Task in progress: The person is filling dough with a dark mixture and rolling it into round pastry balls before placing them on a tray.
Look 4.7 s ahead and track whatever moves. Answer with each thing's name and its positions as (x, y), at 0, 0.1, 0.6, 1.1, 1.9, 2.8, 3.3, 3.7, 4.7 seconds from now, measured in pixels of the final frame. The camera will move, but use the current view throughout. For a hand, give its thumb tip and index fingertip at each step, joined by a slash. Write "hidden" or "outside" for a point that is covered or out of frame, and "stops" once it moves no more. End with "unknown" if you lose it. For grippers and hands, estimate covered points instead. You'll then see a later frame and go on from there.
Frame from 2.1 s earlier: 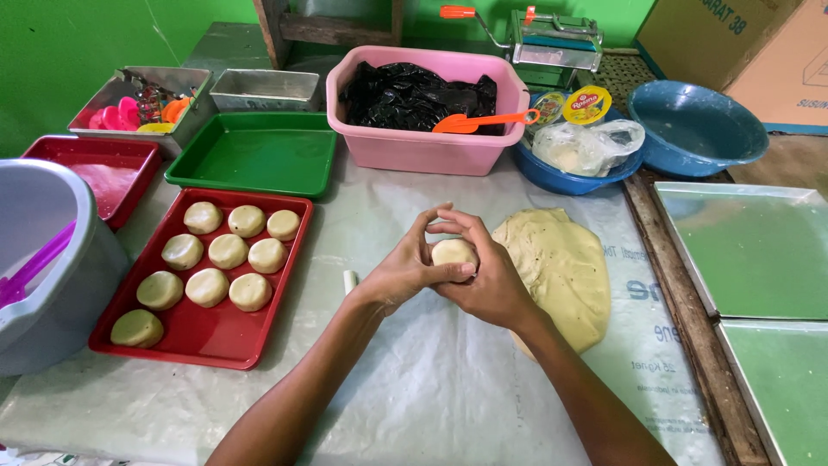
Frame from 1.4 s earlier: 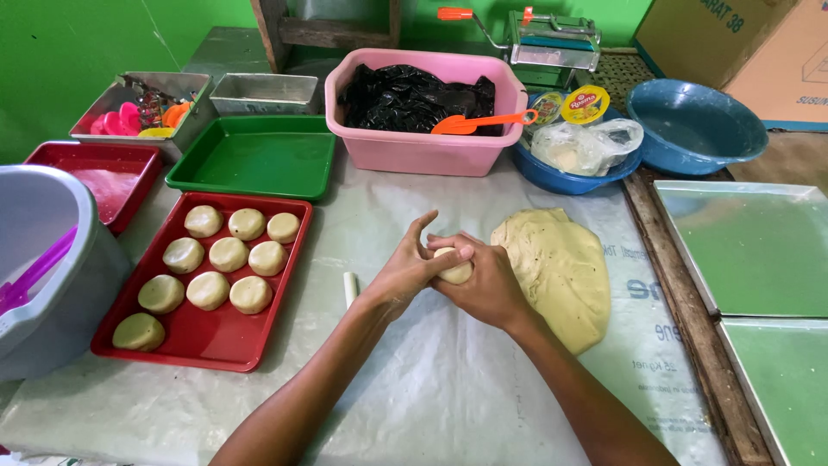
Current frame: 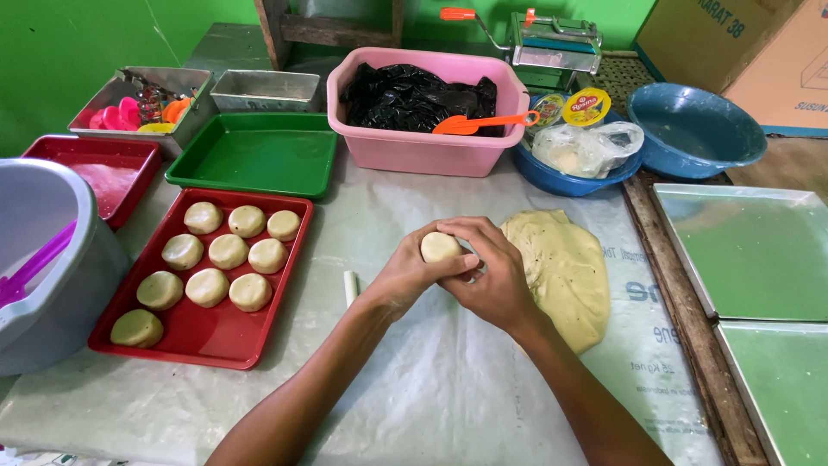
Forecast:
round pastry dough ball: (441, 250) (437, 248) (435, 259) (435, 257) hidden (446, 244) (466, 263) (462, 267) (451, 248)
left hand: (475, 261)/(472, 230) (469, 257)/(466, 230) (474, 276)/(462, 265) (471, 274)/(458, 263) (472, 275)/(462, 266) (452, 231)/(440, 213) (477, 271)/(448, 206) (466, 262)/(443, 213) (458, 241)/(449, 211)
right hand: (439, 258)/(436, 228) (436, 261)/(431, 225) (428, 273)/(421, 247) (429, 278)/(425, 241) (427, 272)/(414, 249) (434, 262)/(443, 227) (432, 273)/(441, 248) (430, 273)/(433, 246) (434, 267)/(437, 225)

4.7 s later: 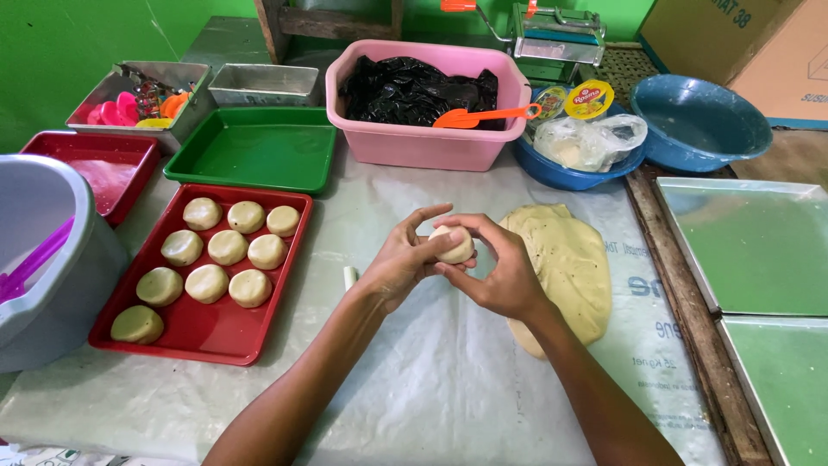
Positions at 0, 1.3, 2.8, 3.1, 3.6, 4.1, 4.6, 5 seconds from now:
round pastry dough ball: (452, 243) (437, 250) (435, 239) (449, 244) (464, 260) stops
left hand: (458, 236)/(449, 206) (483, 268)/(465, 255) (443, 225)/(443, 213) (456, 239)/(445, 209) (470, 263)/(448, 210) (475, 271)/(453, 205) (472, 252)/(456, 211) (474, 259)/(458, 209)
right hand: (434, 263)/(437, 220) (429, 262)/(428, 235) (433, 278)/(442, 205) (438, 262)/(439, 225) (430, 270)/(439, 245) stops

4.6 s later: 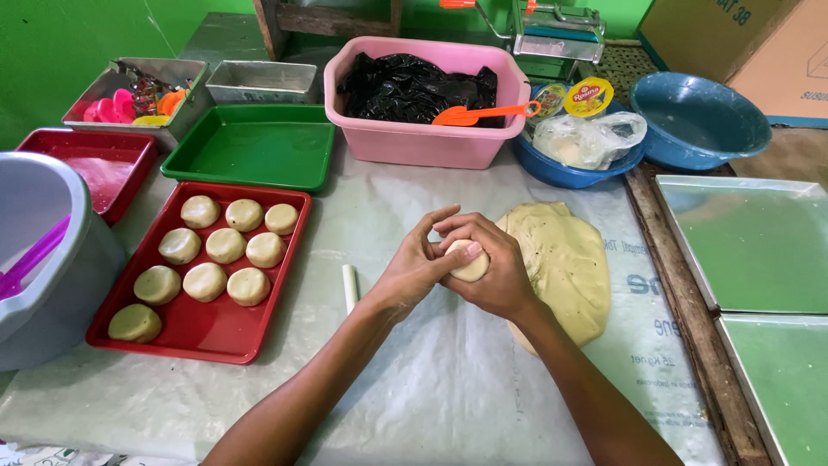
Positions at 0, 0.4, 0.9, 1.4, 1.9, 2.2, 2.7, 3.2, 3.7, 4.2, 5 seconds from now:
round pastry dough ball: (467, 260) (466, 261) (463, 252) (466, 256) (455, 247) (453, 243) (461, 257) (454, 247) (464, 252) (462, 255) (458, 254)
left hand: (471, 249)/(455, 209) (474, 257)/(457, 207) (475, 267)/(451, 205) (472, 263)/(457, 208) (462, 246)/(445, 204) (471, 254)/(451, 197) (474, 266)/(458, 201) (462, 241)/(451, 200) (463, 242)/(451, 203) (466, 259)/(452, 215) (466, 243)/(450, 206)
right hand: (431, 264)/(442, 249) (429, 264)/(439, 249) (439, 261)/(444, 239) (434, 266)/(442, 246) (438, 265)/(438, 227) (444, 275)/(433, 218) (435, 271)/(437, 237) (435, 272)/(435, 224) (436, 266)/(440, 237) (434, 272)/(441, 242) (432, 273)/(432, 232)

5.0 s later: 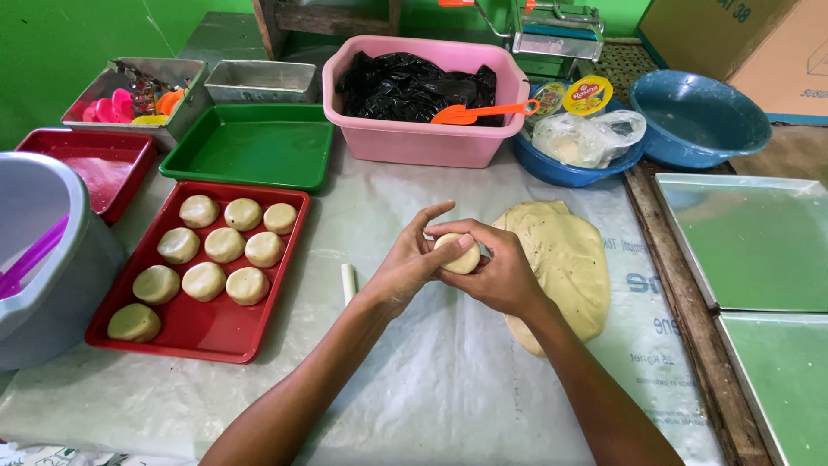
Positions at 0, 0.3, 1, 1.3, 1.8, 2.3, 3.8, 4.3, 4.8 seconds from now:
round pastry dough ball: (457, 252) (452, 251) (458, 243) (461, 248) (465, 255) (450, 248) (350, 217) (220, 349) (220, 349)
left hand: (465, 241)/(449, 205) (464, 235)/(451, 206) (458, 240)/(443, 214) (467, 254)/(449, 209) (467, 257)/(449, 207) (446, 224)/(427, 210) (672, 313)/(659, 316) (659, 317)/(644, 309) (552, 334)/(539, 269)
right hand: (431, 271)/(430, 230) (433, 281)/(428, 228) (436, 266)/(444, 226) (433, 271)/(440, 238) (430, 271)/(438, 246) (439, 276)/(436, 211) (373, 231)/(350, 205) (388, 234)/(364, 190) (585, 233)/(584, 211)

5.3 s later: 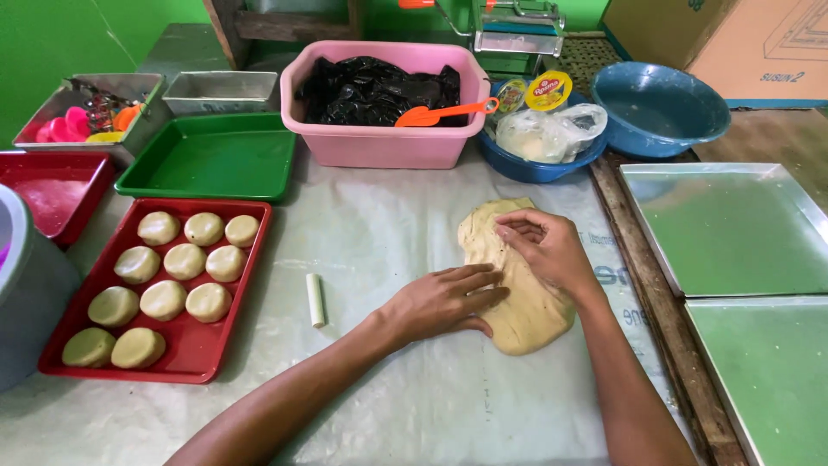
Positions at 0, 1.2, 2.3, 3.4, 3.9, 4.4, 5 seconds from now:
left hand: (493, 335)/(502, 291) (492, 311)/(514, 276) (516, 269)/(494, 261) (505, 255)/(494, 273) (501, 244)/(489, 269) (482, 228)/(481, 251) (508, 249)/(483, 252)
right hand: (500, 234)/(498, 221) (510, 238)/(509, 231) (514, 236)/(510, 232) (520, 228)/(514, 234) (509, 239)/(509, 229) (476, 288)/(484, 266) (497, 267)/(493, 274)

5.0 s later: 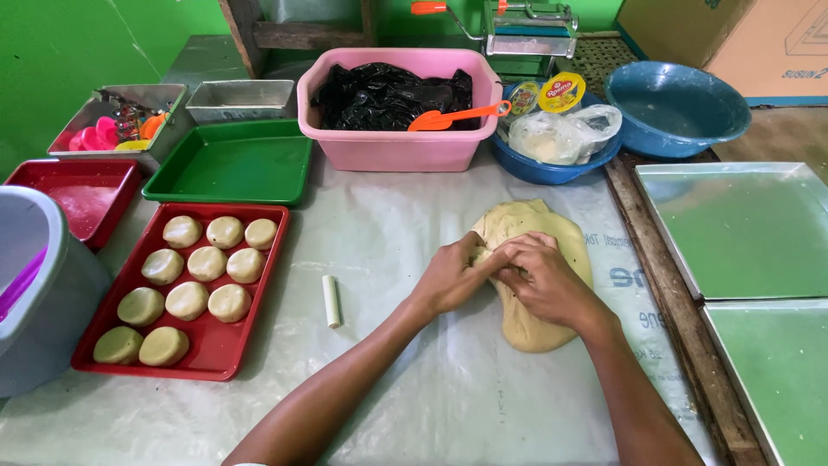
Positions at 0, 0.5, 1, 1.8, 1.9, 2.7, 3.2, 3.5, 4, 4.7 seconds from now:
small ragged piece of dough: (483, 258) (487, 253) (481, 248) (472, 244) (473, 244) (463, 237) (466, 245) (467, 247) (450, 237) (447, 248)
left hand: (507, 254)/(483, 257) (509, 256)/(493, 262) (508, 249)/(493, 267) (488, 249)/(491, 256) (491, 255)/(493, 256) (472, 247)/(472, 223) (496, 245)/(490, 243) (493, 243)/(492, 245) (457, 217)/(464, 224) (461, 219)/(456, 251)
right hand: (497, 272)/(494, 279) (498, 257)/(500, 273) (488, 253)/(484, 265) (483, 261)/(475, 256) (481, 262)/(476, 249) (483, 274)/(492, 272) (494, 250)/(495, 246) (489, 258)/(486, 242) (480, 280)/(489, 253) (497, 282)/(504, 284)

